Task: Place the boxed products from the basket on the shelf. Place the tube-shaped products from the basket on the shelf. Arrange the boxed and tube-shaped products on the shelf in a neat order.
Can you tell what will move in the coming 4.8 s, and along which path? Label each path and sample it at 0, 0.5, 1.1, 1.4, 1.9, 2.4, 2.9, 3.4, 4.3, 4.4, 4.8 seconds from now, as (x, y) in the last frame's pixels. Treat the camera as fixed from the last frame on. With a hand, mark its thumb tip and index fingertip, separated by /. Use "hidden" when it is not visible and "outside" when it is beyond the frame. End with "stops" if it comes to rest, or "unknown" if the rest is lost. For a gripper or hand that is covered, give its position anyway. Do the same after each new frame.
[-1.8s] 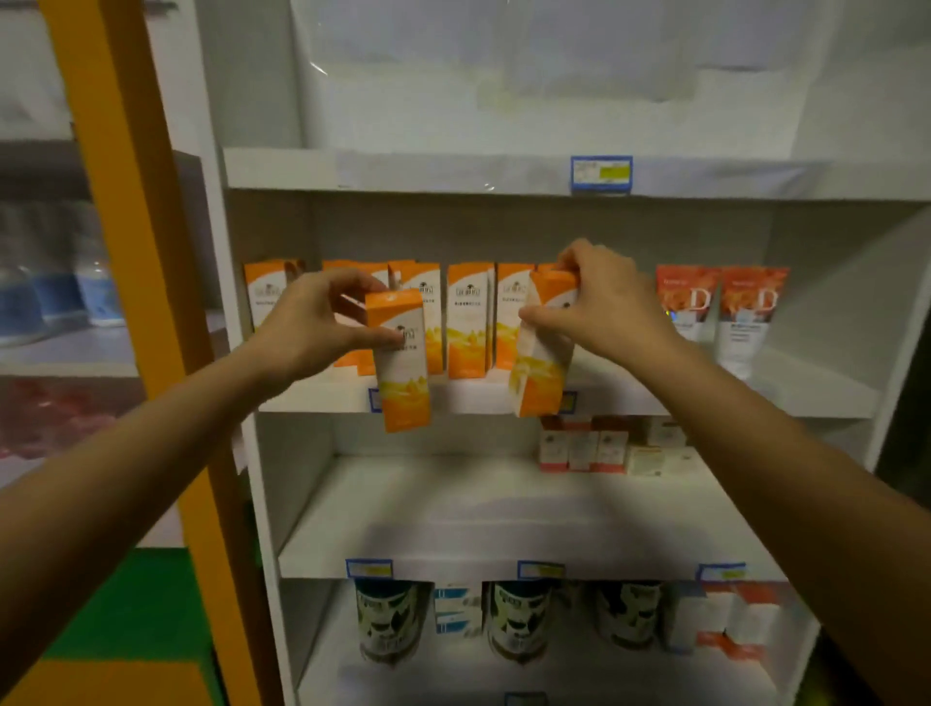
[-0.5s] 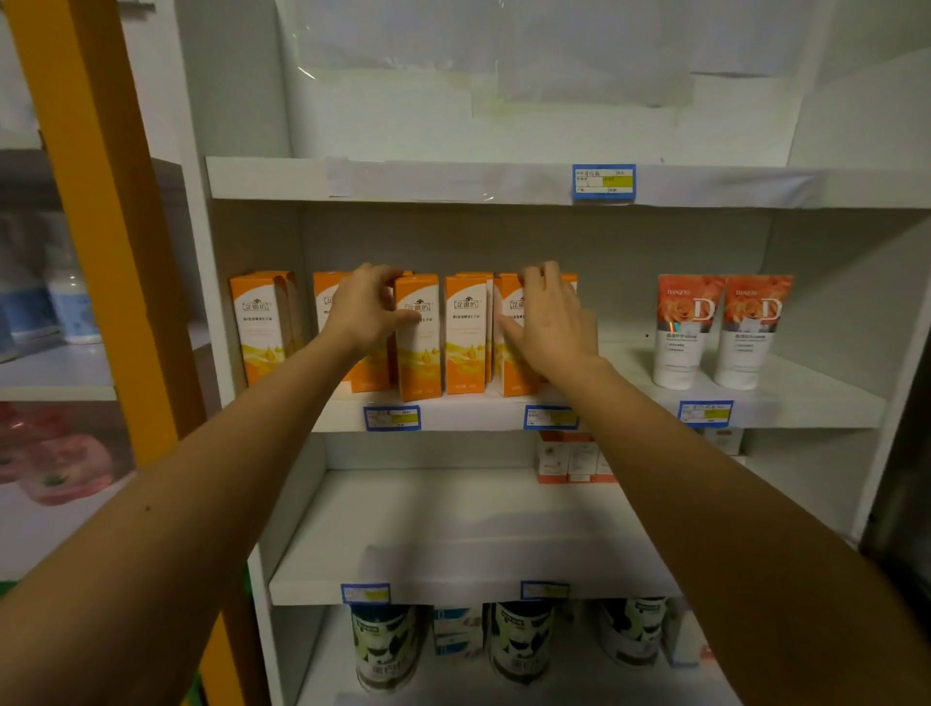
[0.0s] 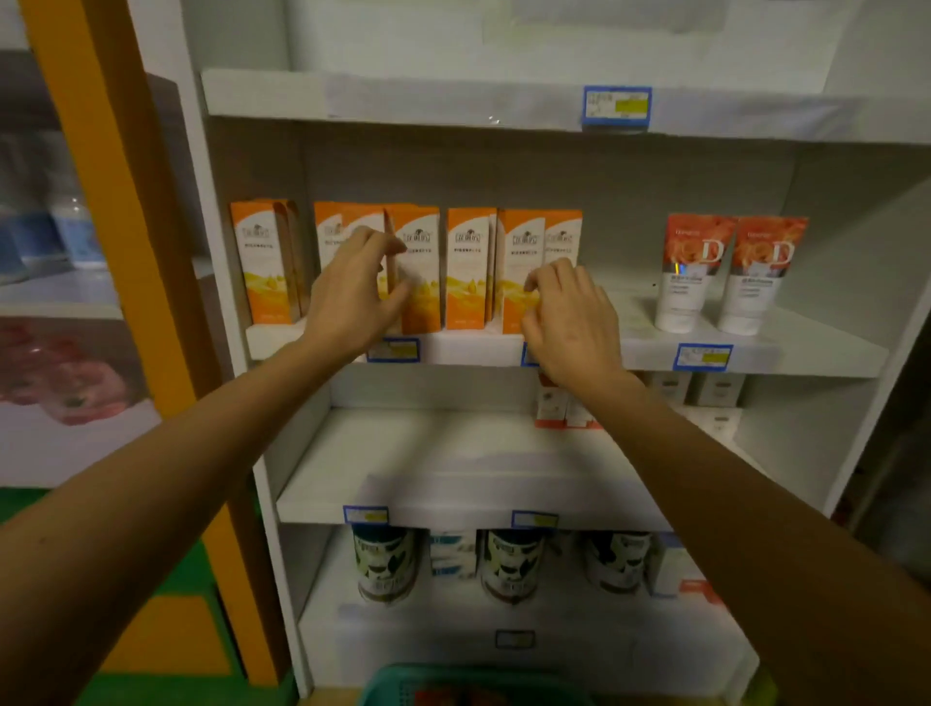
orange and white tube: hidden outside outside outside (473, 609) (575, 393) (634, 262) (619, 266) (604, 263) stops
orange and white tube: hidden outside outside outside (566, 618) (703, 414) (731, 283) (676, 271) (655, 270) stops
left hand: (410, 270)/(401, 238) (417, 569)/(414, 555) (431, 689)/(428, 672) (450, 698)/outside (469, 576)/(465, 573) (563, 328)/(556, 321) (634, 203)/(624, 192) (620, 215)/(614, 206) (460, 171)/(456, 159) (404, 169)/(405, 160) (273, 213)/(268, 193)
right hand: (533, 298)/(529, 275) (491, 575)/(491, 574) (495, 705)/outside (509, 704)/outside (568, 585)/(573, 585) (709, 368)/(709, 356) (743, 232)/(752, 212) (691, 218)/(701, 204) (640, 241)/(644, 195) (607, 242)/(608, 201) (450, 234)/(446, 208)

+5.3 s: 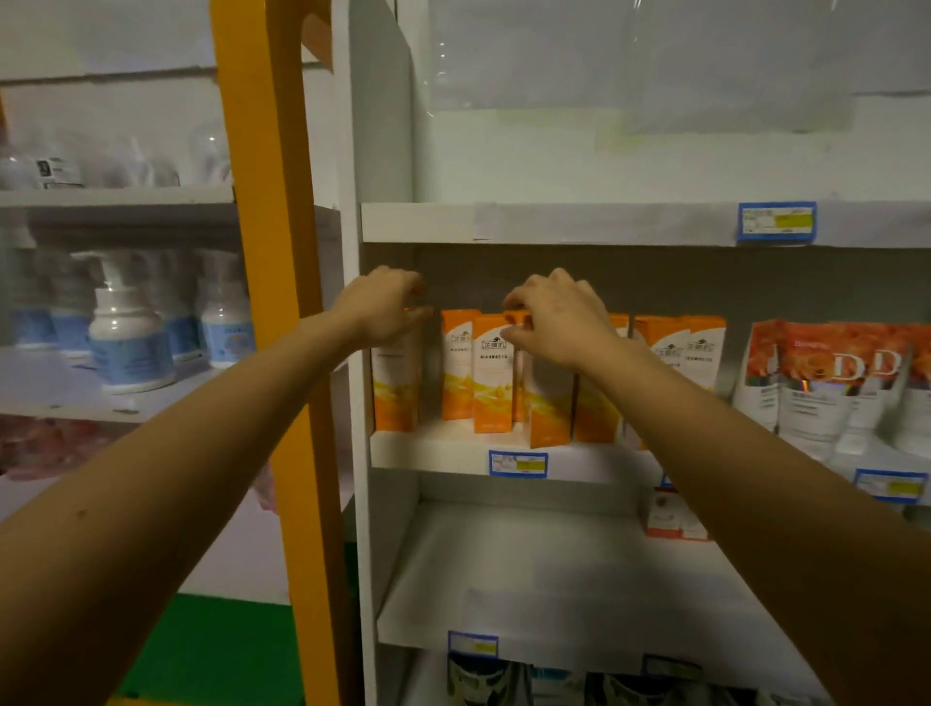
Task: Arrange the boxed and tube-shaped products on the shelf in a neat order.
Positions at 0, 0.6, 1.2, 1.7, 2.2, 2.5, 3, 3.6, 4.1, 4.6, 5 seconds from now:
orange and white carton: (458, 364) (452, 358) (436, 360) hidden hidden hidden hidden hidden hidden hidden hidden
orange and white carton: (493, 374) (494, 373) (487, 371) (431, 368) stops
orange and white carton: hidden hidden (506, 366) (506, 366) (506, 366) (509, 356) (490, 349) (474, 356) (474, 357) hidden hidden
orange and white carton: hidden hidden hidden hidden hidden hidden hidden (525, 354) (507, 354) (471, 360) (474, 363)
left hand: (433, 304)/(423, 284) (451, 317)/(453, 315) (431, 318)/(437, 311) (425, 286)/(437, 287) (451, 293)/(455, 293) (516, 310)/(514, 308) (494, 314)/(496, 301) (470, 317)/(475, 310) (476, 286)/(478, 283) (471, 298)/(476, 301) (488, 295)/(486, 296)
right hand: (497, 324)/(500, 294) (491, 330)/(496, 306) (480, 332)/(487, 310) (427, 326)/(439, 304) (447, 306)/(461, 295) (521, 314)/(529, 306) (552, 300)/(546, 300) (546, 319)/(535, 317) (514, 314)/(508, 309) (472, 320)/(474, 318) (493, 291)/(497, 295)

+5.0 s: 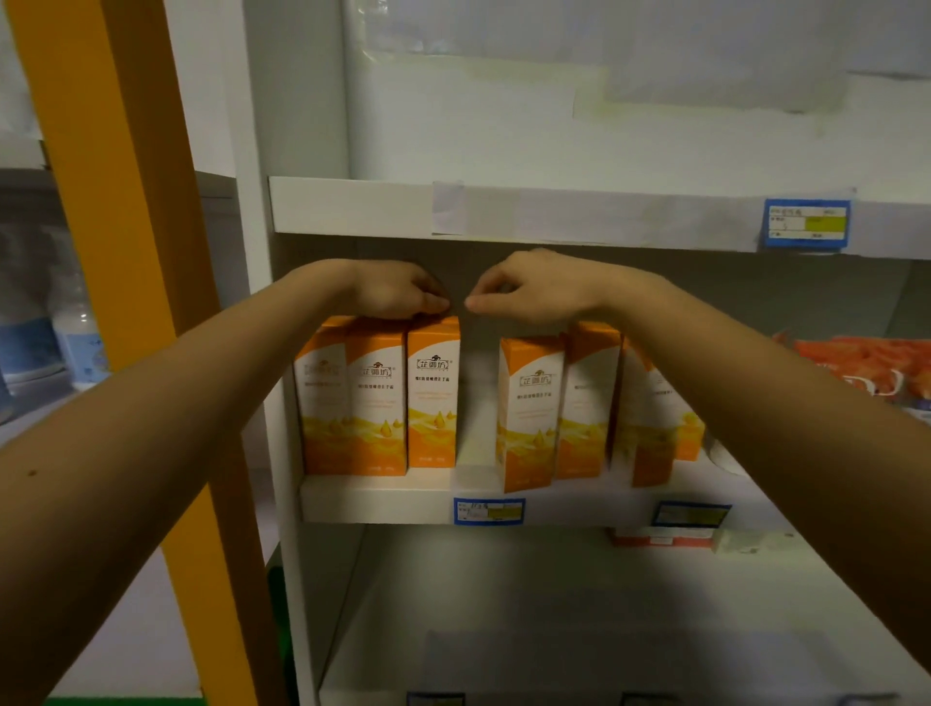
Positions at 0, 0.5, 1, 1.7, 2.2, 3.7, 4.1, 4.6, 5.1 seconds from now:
orange and white carton: (529, 413) (529, 414) (482, 372) (487, 384) (487, 384) hidden hidden hidden hidden
orange and white carton: (586, 403) (586, 403) (586, 403) (586, 403) (595, 406) (589, 409) (589, 407) (550, 387) (539, 385)
orange and white carton: hidden hidden hidden (583, 328) (586, 326) (484, 399) stops
left hand: (451, 302)/(446, 299) (476, 303)/(470, 308) (457, 293)/(458, 295) (556, 298)/(560, 287) (595, 335)/(587, 323) (493, 346)/(484, 327) (597, 345)/(580, 317) (555, 335)/(545, 326) (538, 334)/(525, 327)
right hand: (459, 301)/(462, 301) (536, 364)/(520, 339) (481, 327)/(489, 306) (597, 320)/(582, 307) (605, 365)/(602, 333) (600, 360)/(589, 334) (597, 358)/(588, 334) (661, 365)/(641, 325) (652, 362)/(637, 334)

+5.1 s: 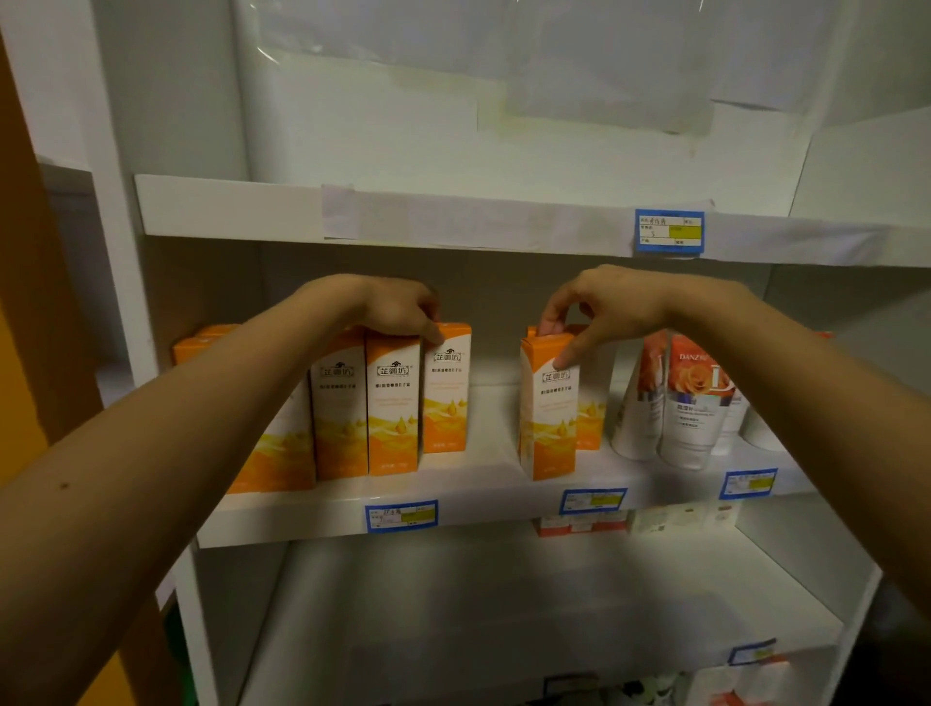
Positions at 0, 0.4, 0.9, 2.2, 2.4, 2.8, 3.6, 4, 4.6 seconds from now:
orange and white carton: (550, 406) (465, 396) (448, 404) stops
orange and white carton: (201, 354) (201, 354) (201, 354) (201, 354) (201, 354) (201, 354) (212, 422) stops
orange and white carton: (288, 441) (288, 441) (288, 441) (288, 441) (288, 441) (288, 441) (267, 418) (277, 412) (287, 410)
orange and white carton: hidden (544, 396) (544, 396) (495, 389) (485, 389) hidden hidden hidden hidden
orange and white carton: (594, 397) (594, 397) (594, 397) (563, 397) (523, 403) (500, 400) stops
left hand: (445, 337)/(435, 330) (443, 292)/(433, 289) (459, 293)/(451, 290) (500, 334)/(485, 327) (507, 322)/(487, 323) (412, 283)/(406, 289) (209, 381)/(253, 336) (215, 374)/(258, 336) (211, 381)/(262, 331)
right hand: (550, 360)/(538, 334) (461, 353)/(461, 330) (465, 326)/(465, 303) (554, 348)/(551, 325) (518, 351)/(512, 326) (492, 350)/(486, 325) (262, 374)/(281, 302) (270, 379)/(286, 330) (315, 375)/(326, 294)

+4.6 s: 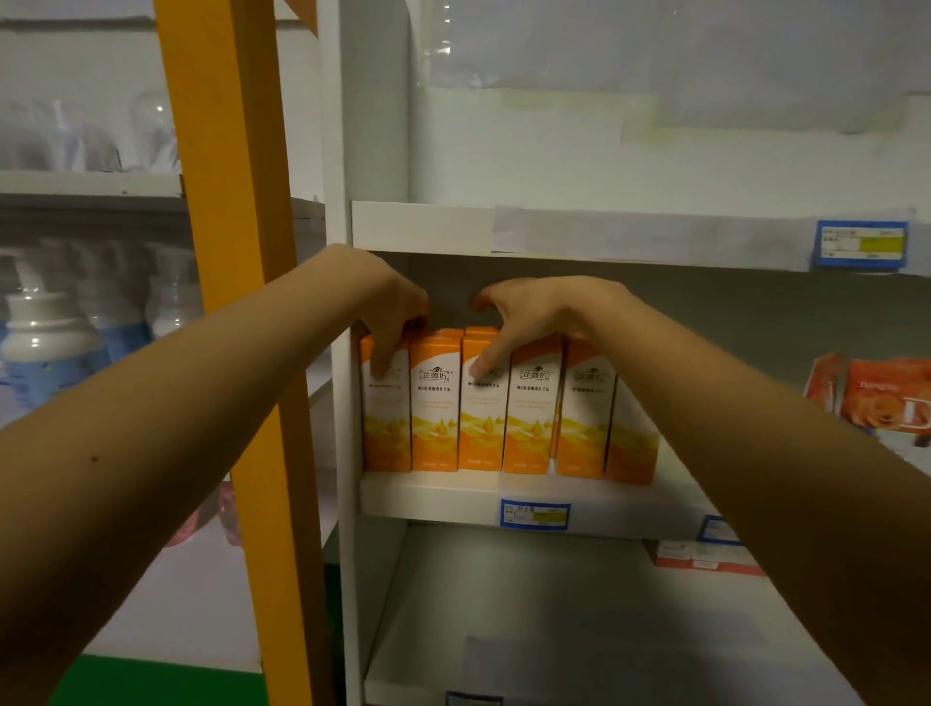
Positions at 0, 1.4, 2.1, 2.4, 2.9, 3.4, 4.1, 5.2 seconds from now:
orange and white carton: (386, 405) (402, 417) stops
orange and white carton: (633, 434) (633, 434) (633, 434) (633, 434) (633, 434) (633, 434) (633, 434) (653, 413)
left hand: (381, 372)/(416, 332) (427, 376)/(445, 333) (483, 366)/(486, 333) (483, 366)/(485, 334) (510, 366)/(498, 316) (532, 366)/(530, 333) (530, 369)/(530, 334) (598, 377)/(581, 335)
right hand: (470, 373)/(474, 302) (523, 372)/(518, 300) (534, 376)/(528, 337) (535, 376)/(528, 339) (583, 362)/(577, 304) (579, 371)/(574, 335) (586, 372)/(572, 349) (640, 381)/(618, 335)

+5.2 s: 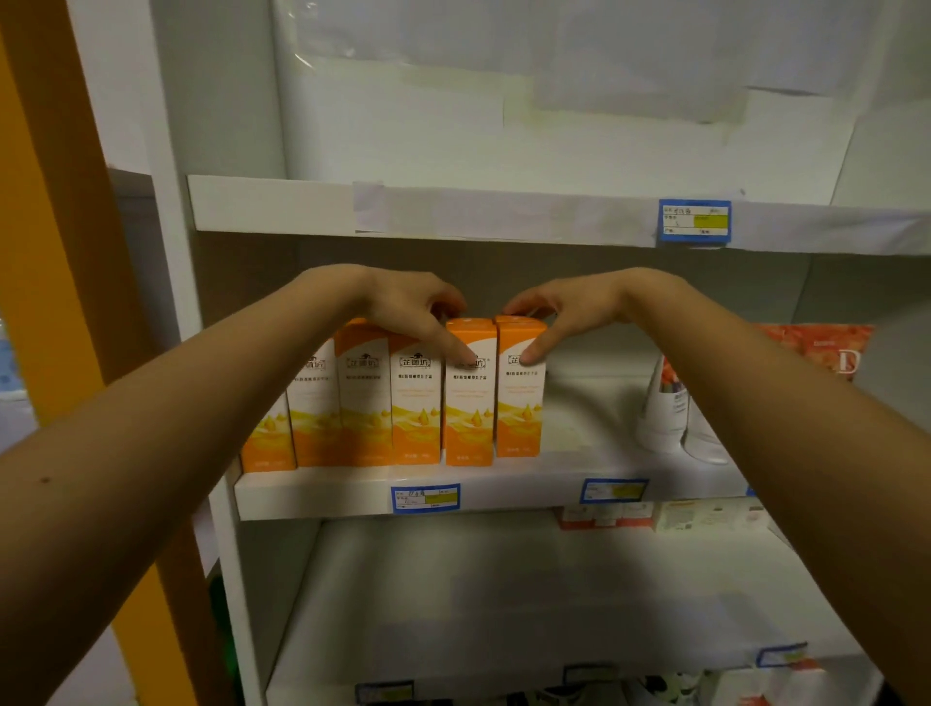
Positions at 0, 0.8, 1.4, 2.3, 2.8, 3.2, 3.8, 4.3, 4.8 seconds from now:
orange and white tube: (665, 405) (665, 405) (665, 405) (671, 388) (641, 390) (639, 390) (692, 364) stops
orange and white tube: (708, 429) (708, 429) (708, 429) (732, 396) (697, 386) (677, 387) (682, 396) stops
left hand: (475, 356)/(466, 315) (473, 357)/(464, 324) (546, 304)/(540, 295) (648, 321)/(633, 325) (606, 329)/(591, 330) (595, 331)/(584, 326) (660, 301)/(643, 292) (766, 323)/(747, 316) (747, 316)/(739, 319)
right hand: (519, 357)/(504, 314) (512, 357)/(496, 319) (635, 304)/(611, 287) (743, 334)/(734, 324) (711, 322)/(705, 315) (685, 323)/(678, 318) (721, 310)/(704, 298) (861, 334)/(838, 315) (854, 331)/(831, 326)

